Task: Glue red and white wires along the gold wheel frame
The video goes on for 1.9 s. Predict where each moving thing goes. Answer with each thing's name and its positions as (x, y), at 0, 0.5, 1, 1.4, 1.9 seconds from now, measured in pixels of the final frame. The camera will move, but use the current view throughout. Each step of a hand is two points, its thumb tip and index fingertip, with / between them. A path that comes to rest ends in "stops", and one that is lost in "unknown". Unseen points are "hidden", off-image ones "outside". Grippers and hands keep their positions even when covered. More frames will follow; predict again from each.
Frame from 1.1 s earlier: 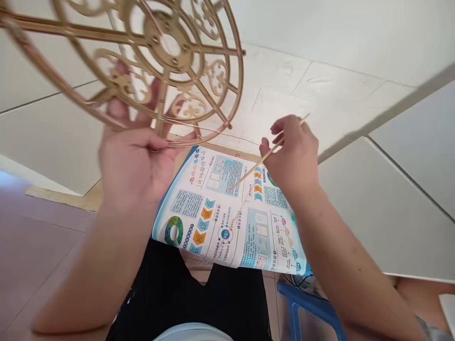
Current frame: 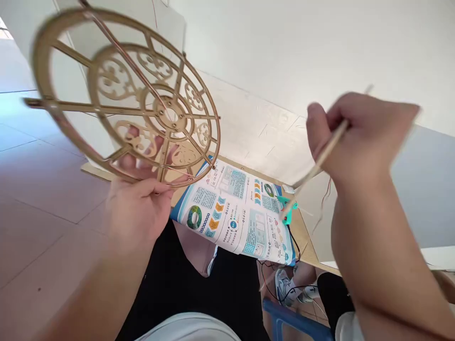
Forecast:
gold wheel frame: (142, 104) (193, 155) (201, 173) (208, 169) (213, 174)
thin wooden stick: (326, 153) (257, 172) (246, 228) (238, 209) (238, 209)
loose piece of red and white wire: (323, 201) (269, 179) (242, 167) stops
left hand: (177, 179)/(149, 160) (188, 178)/(183, 160) (190, 184)/(191, 170) (197, 186)/(198, 172) (206, 189)/(209, 175)
right hand: (309, 102)/(332, 121) (254, 168)/(260, 159) (238, 202)/(238, 205) (251, 207)/(253, 196) (225, 206)/(223, 205)

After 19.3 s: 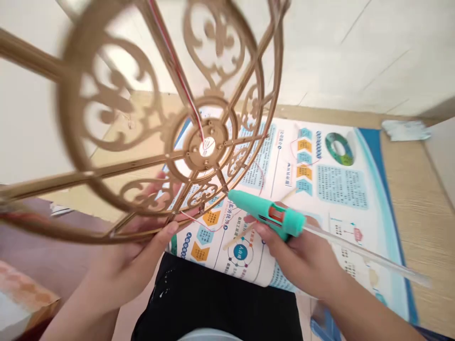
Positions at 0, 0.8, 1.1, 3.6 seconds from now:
gold wheel frame: (167, 118) (396, 161) (378, 145) hidden
teal hot glue gun: (274, 216) (279, 215) (280, 210) (283, 206)
left hand: (176, 223)/(188, 207) (200, 247)/(232, 199) (206, 236)/(223, 226) unknown
right hand: (256, 222)/(257, 231) (264, 218)/(246, 232) (266, 211)/(248, 229) (263, 209)/(250, 217)

